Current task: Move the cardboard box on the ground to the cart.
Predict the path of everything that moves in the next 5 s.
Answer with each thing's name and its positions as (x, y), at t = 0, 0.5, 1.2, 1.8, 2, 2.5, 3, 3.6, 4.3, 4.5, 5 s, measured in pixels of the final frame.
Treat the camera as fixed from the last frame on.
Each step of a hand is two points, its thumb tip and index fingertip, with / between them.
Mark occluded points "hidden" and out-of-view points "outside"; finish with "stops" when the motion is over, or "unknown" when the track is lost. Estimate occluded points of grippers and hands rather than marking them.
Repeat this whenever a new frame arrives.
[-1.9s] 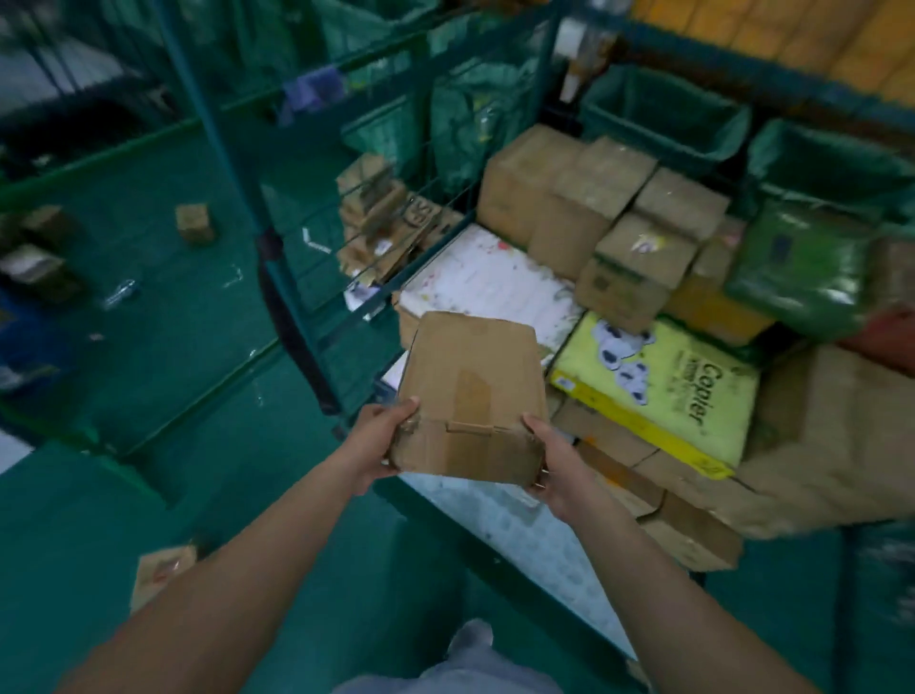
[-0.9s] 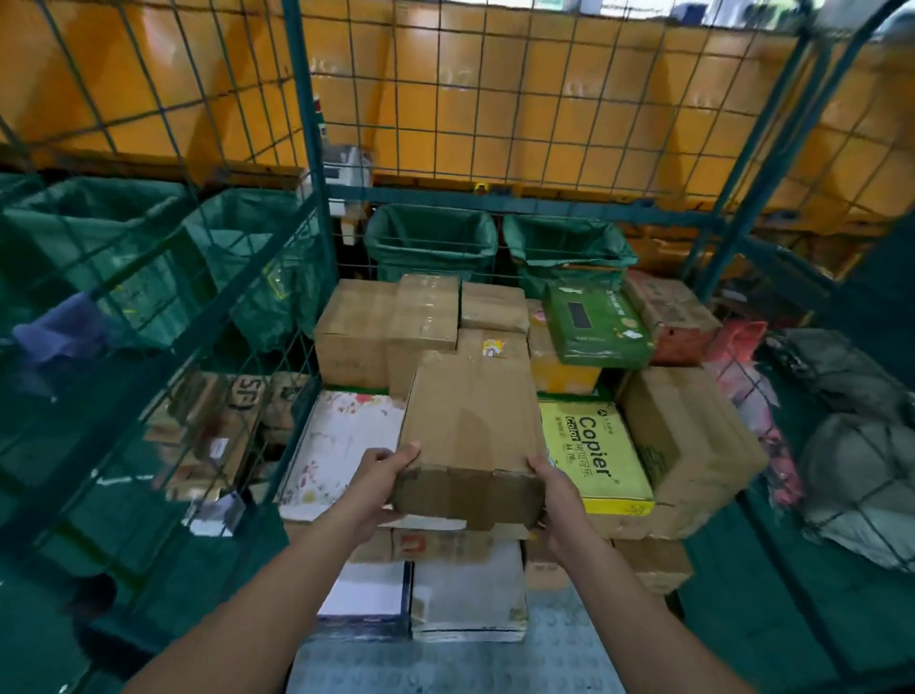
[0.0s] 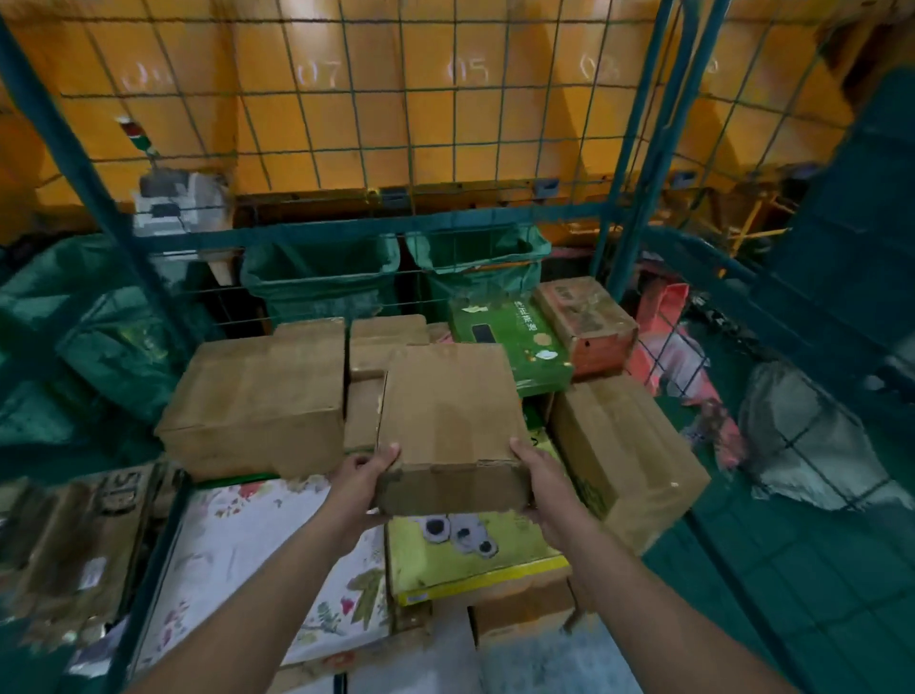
plain brown cardboard box: (452, 426) (512, 360) (554, 368) (528, 322) (523, 314) (517, 309) (512, 313) (512, 313) hidden hidden hidden
left hand: (398, 444)/(386, 458) (489, 358)/(472, 379) (539, 397)/(525, 407) (511, 333)/(490, 337) (523, 333)/(496, 311) (514, 343)/(498, 308) (499, 365)/(473, 342) outside unknown
right hand: (512, 441)/(509, 453) (570, 359)/(567, 371) (624, 372)/(615, 380) (592, 320)/(589, 328) (573, 331)/(588, 316) (559, 348)/(572, 312) (537, 366)/(551, 346) outside unknown

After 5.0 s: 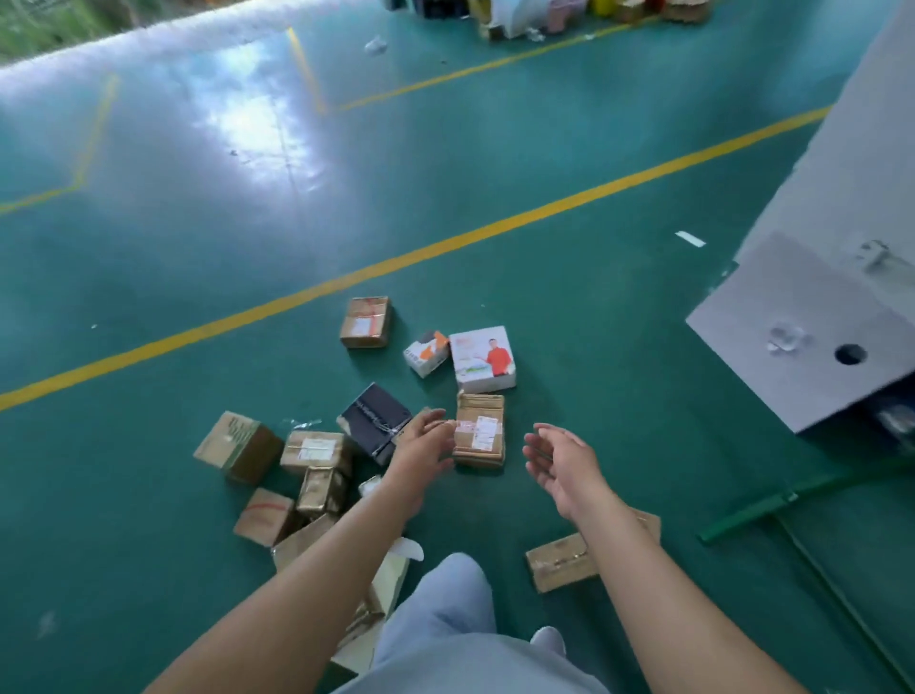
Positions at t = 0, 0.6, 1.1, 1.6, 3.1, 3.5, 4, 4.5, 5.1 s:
white milk box with man in red: (483, 358) (483, 358) (483, 358) (483, 358) (392, 287) (328, 276) (275, 418) outside outside
left hand: (451, 427)/(450, 418) (412, 329)/(411, 330) (428, 285)/(423, 291) (454, 327)/(444, 334) (345, 267)/(344, 293) (264, 265)/(288, 310) (268, 472)/(288, 503) outside unknown
right hand: (545, 438)/(533, 430) (481, 315)/(475, 316) (472, 283)/(467, 286) (495, 326)/(493, 331) (410, 255)/(415, 287) (360, 245)/(372, 260) (284, 346)/(287, 365) outside outside

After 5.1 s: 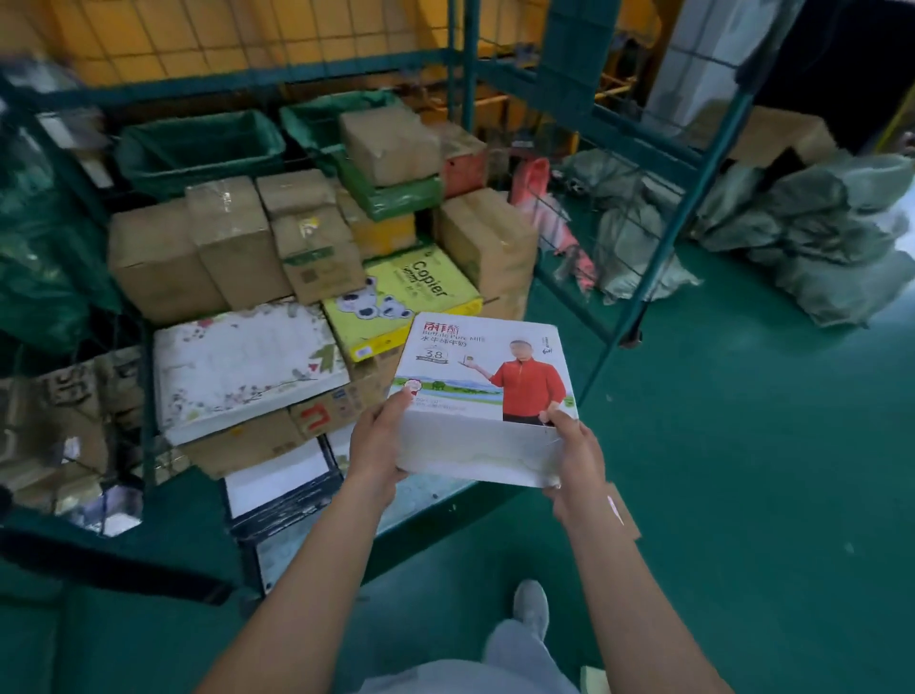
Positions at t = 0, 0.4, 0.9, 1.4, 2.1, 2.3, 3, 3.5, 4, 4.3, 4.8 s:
white milk box with man in red: (482, 398) (466, 315) (449, 274) (420, 247) (418, 244) (417, 246) (412, 252) (412, 252) (412, 252) hidden hidden
left hand: (416, 389)/(409, 400) (414, 309)/(404, 327) (407, 284)/(401, 301) (385, 236)/(386, 261) (392, 252)/(379, 249) (401, 250)/(382, 263) (420, 243)/(413, 251) (518, 243)/(518, 248) (688, 350)/(689, 354) (798, 430)/(798, 434) outside
right hand: (546, 415)/(544, 420) (521, 312)/(522, 322) (500, 257)/(501, 276) (454, 219)/(466, 244) (448, 234)/(464, 237) (448, 248)/(465, 240) (452, 239)/(458, 239) (532, 244)/(531, 243) (716, 378)/(712, 378) (830, 502)/(823, 497) outside

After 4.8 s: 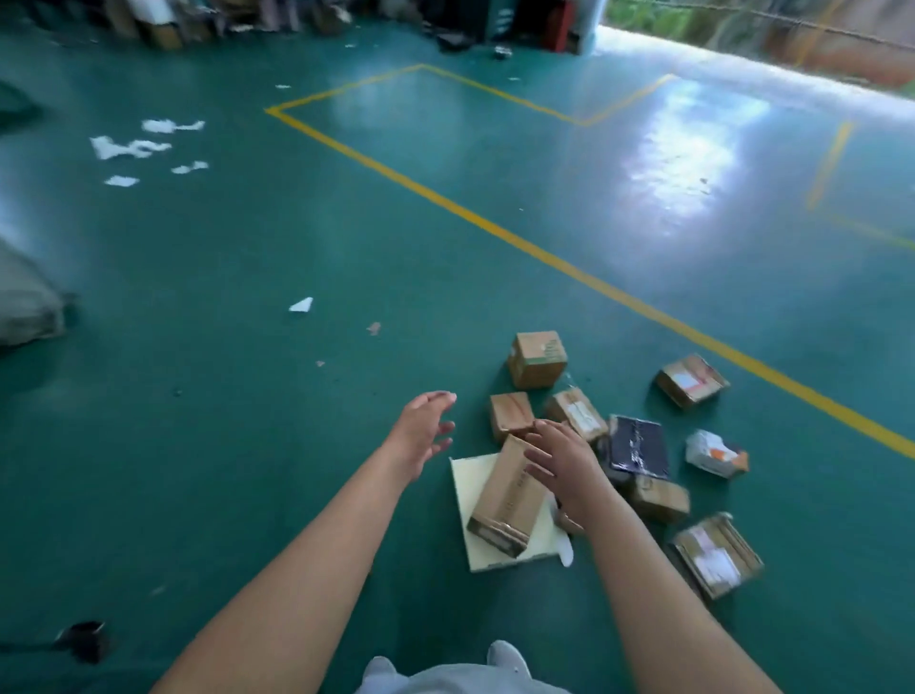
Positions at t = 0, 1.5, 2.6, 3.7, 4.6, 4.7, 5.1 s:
brown box with green print: (538, 359) (538, 359) (543, 353) (551, 310) (431, 360) (395, 383) (221, 555)
left hand: (452, 397)/(454, 401) (568, 269)/(565, 273) (533, 343)/(526, 349) (539, 268)/(537, 290) (391, 341)/(387, 356) (349, 375)/(343, 390) (122, 632)/(113, 648)
right hand: (537, 427)/(531, 426) (612, 285)/(608, 291) (553, 348)/(565, 353) (571, 293)/(582, 308) (480, 333)/(485, 341) (445, 355)/(451, 360) (272, 508)/(285, 503)

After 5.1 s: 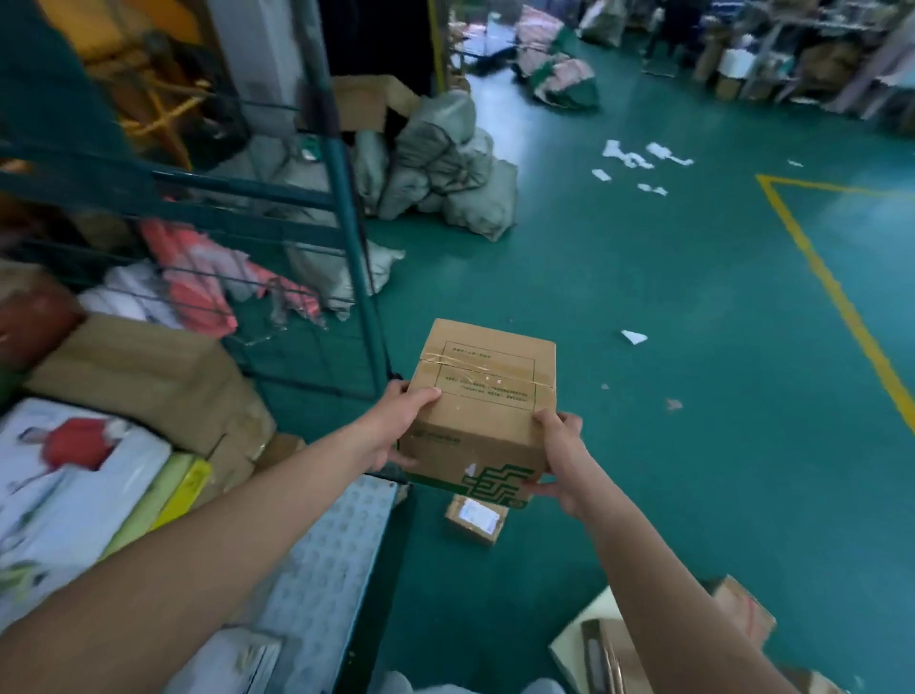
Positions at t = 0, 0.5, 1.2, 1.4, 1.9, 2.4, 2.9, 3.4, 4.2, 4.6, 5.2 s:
brown box with green print: (479, 411) (337, 414) outside outside outside outside outside outside outside outside hidden
left hand: (435, 389)/(420, 393) (276, 405)/(246, 423) outside outside outside outside outside outside outside unknown
right hand: (540, 413)/(543, 420) (397, 395)/(407, 394) (59, 512)/(85, 487) outside outside outside outside outside outside unknown

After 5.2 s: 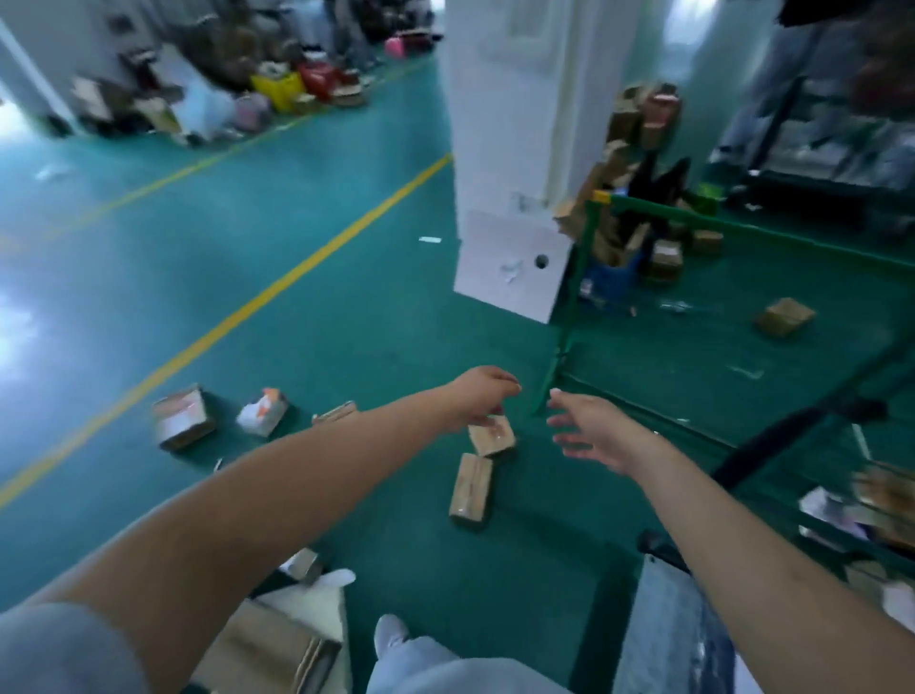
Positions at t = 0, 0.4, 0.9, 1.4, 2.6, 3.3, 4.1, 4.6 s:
black and white box: hidden (229, 477) (229, 477) (229, 477) (229, 477) (207, 468) (63, 400) (118, 503)
left hand: (520, 390)/(522, 389) (304, 375)/(311, 373) (101, 400)/(113, 400) (106, 376)/(112, 380) (220, 488)/(218, 507) (182, 482)/(188, 503) outside/(58, 420) (76, 583)/(131, 555)
right hand: (551, 394)/(546, 412) (338, 364)/(344, 381) (160, 372)/(176, 390) (171, 331)/(187, 343) (241, 454)/(249, 452) (194, 447)/(214, 441) (14, 365)/(53, 381) outside/(42, 501)

